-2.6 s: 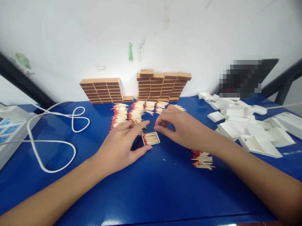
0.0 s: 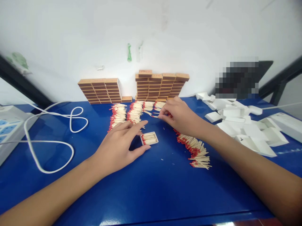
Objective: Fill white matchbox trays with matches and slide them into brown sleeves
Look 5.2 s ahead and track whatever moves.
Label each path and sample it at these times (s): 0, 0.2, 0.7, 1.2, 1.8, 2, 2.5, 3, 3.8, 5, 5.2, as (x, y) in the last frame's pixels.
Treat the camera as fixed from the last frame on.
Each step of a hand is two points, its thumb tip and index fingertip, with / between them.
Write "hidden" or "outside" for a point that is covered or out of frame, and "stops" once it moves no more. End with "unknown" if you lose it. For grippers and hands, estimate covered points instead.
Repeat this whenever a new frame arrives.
white matchbox tray: (150, 139) (150, 139) (150, 139) (150, 139) (150, 139) (150, 139) (150, 139) (150, 139) (150, 139) (146, 136) (142, 126)
brown matchbox sleeve: (183, 77) (183, 77) (183, 77) (183, 77) (183, 77) (183, 77) (183, 77) (183, 77) (183, 77) (194, 58) (182, 84)
red-tipped match: (155, 117) (149, 132) hidden hidden hidden hidden hidden hidden hidden hidden hidden
red-tipped match: hidden hidden hidden (157, 113) (155, 115) (149, 130) (147, 135) hidden hidden hidden hidden
left hand: (148, 144)/(148, 121) (148, 143)/(148, 121) (147, 144)/(148, 122) (148, 144)/(148, 122) (148, 144)/(149, 122) (147, 144)/(148, 122) (147, 144)/(147, 122) (147, 146)/(147, 122) (147, 147)/(148, 124) (146, 142)/(143, 133) (142, 133)/(137, 124)
right hand: (159, 115)/(162, 119) (153, 130)/(157, 132) (157, 115)/(158, 118) (160, 112)/(160, 111) (159, 114)/(161, 118) (154, 127)/(156, 131) (151, 133)/(152, 137) (147, 135)/(150, 132) (166, 99)/(171, 105) (197, 60)/(201, 68) (187, 78)/(192, 90)

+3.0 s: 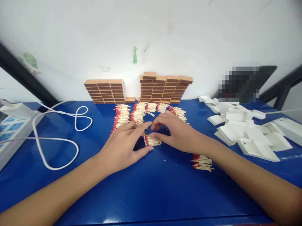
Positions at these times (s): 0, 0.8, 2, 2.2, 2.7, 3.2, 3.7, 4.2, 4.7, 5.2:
white matchbox tray: (152, 141) (152, 141) (151, 137) (147, 127) (144, 121) (146, 122) hidden hidden hidden hidden
brown matchbox sleeve: (186, 79) (186, 79) (198, 62) (186, 88) (159, 114) (159, 115) (151, 130) (143, 107) (127, 97) (125, 95)
left hand: (150, 146)/(151, 123) (150, 147)/(152, 125) (149, 143)/(147, 134) (146, 133)/(141, 125) (144, 129)/(137, 121) (145, 132)/(141, 119) (154, 149)/(147, 127) (135, 117)/(131, 110) (136, 124)/(137, 122) (137, 125)/(139, 123)
right hand: (151, 135)/(153, 133) (169, 101)/(174, 107) (201, 64)/(205, 71) (192, 81)/(196, 93) (160, 115)/(167, 122) (162, 115)/(160, 112) (153, 132)/(150, 127) (144, 113)/(153, 107) (128, 98)/(137, 97) (129, 97)/(136, 100)

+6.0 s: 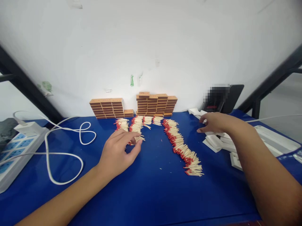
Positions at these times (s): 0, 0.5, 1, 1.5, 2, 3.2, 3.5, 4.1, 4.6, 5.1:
white matchbox tray: (206, 131) (203, 130) (152, 150) (150, 154) stops
small bunch of matches: hidden hidden hidden hidden (155, 130) (150, 152) stops
left hand: (139, 140)/(141, 136) (140, 141)/(142, 137) (147, 154)/(149, 140) (148, 163)/(147, 153) (148, 163)/(146, 153) (147, 158)/(146, 150) stops
right hand: (197, 130)/(200, 124) (200, 128)/(197, 127) (166, 158)/(156, 164) (158, 123)/(161, 126) (157, 130)/(161, 133) (153, 150)/(156, 153) (153, 148)/(157, 150) (154, 148)/(158, 152) (155, 145)/(158, 149) (155, 151)/(159, 156)

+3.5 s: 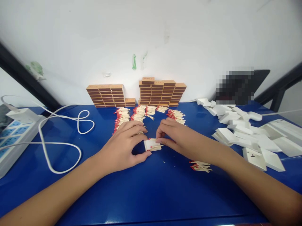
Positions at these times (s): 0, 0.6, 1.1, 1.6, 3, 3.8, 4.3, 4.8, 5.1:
small bunch of matches: hidden hidden hidden hidden (150, 116) (155, 125) (156, 133) (161, 126) (160, 126)
left hand: (150, 150)/(150, 141) (151, 149)/(149, 140) (151, 149)/(150, 141) (151, 149)/(150, 141) (154, 156)/(152, 147) (152, 152)/(150, 143) (150, 148)/(150, 139) stops
right hand: (156, 140)/(161, 142) (157, 140)/(161, 144) (158, 137)/(161, 141) (158, 143)/(163, 148) (153, 116)/(155, 121) (160, 124)/(162, 127) (161, 131)/(165, 136) (169, 125)/(169, 128) (166, 126)/(167, 128)

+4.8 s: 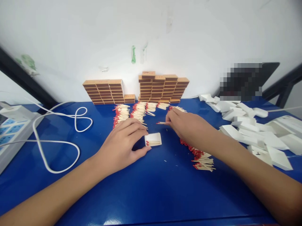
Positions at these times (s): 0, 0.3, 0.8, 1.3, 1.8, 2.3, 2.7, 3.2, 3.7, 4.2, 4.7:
small bunch of matches: (162, 123) (161, 124) (153, 136) (151, 141) hidden hidden hidden hidden hidden hidden hidden
small bunch of matches: hidden hidden hidden hidden hidden hidden (150, 114) (158, 119) (155, 123) (154, 134) hidden
left hand: (150, 144)/(150, 135) (151, 145)/(151, 136) (150, 145)/(150, 136) (151, 146)/(150, 137) (152, 149)/(150, 139) (153, 150)/(150, 140) (151, 148)/(149, 138) (150, 144)/(148, 135) (153, 151)/(153, 135) (152, 150)/(149, 134) (151, 149)/(150, 141)
right hand: (170, 122)/(170, 125) (167, 123)/(168, 125) (161, 134)/(162, 139) (156, 139)/(158, 142) (151, 114)/(153, 116) (153, 112)/(154, 115) (155, 113)/(157, 115) (168, 116)/(169, 119) (160, 121)/(163, 125) (158, 131)/(161, 135) (157, 120)/(159, 123)

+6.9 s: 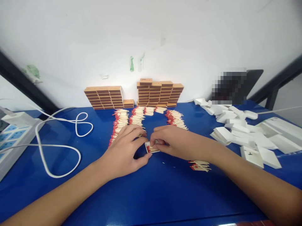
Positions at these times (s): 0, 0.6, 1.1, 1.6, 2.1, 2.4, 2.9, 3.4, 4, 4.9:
small bunch of matches: hidden (159, 111) (160, 113) (160, 121) (161, 123) (161, 122) (162, 121) (153, 138) hidden hidden
red-tipped match: hidden hidden hidden hidden hidden hidden (162, 131) (163, 131) (164, 132) (152, 142)
right hand: (156, 145)/(156, 149) (163, 109)/(165, 112) (162, 114)/(165, 115) (162, 122)/(163, 123) (164, 121)/(166, 124) (165, 124)/(169, 127) (165, 123)/(170, 127) (157, 137)/(161, 140) (164, 131)/(162, 131) (154, 140)/(155, 142)

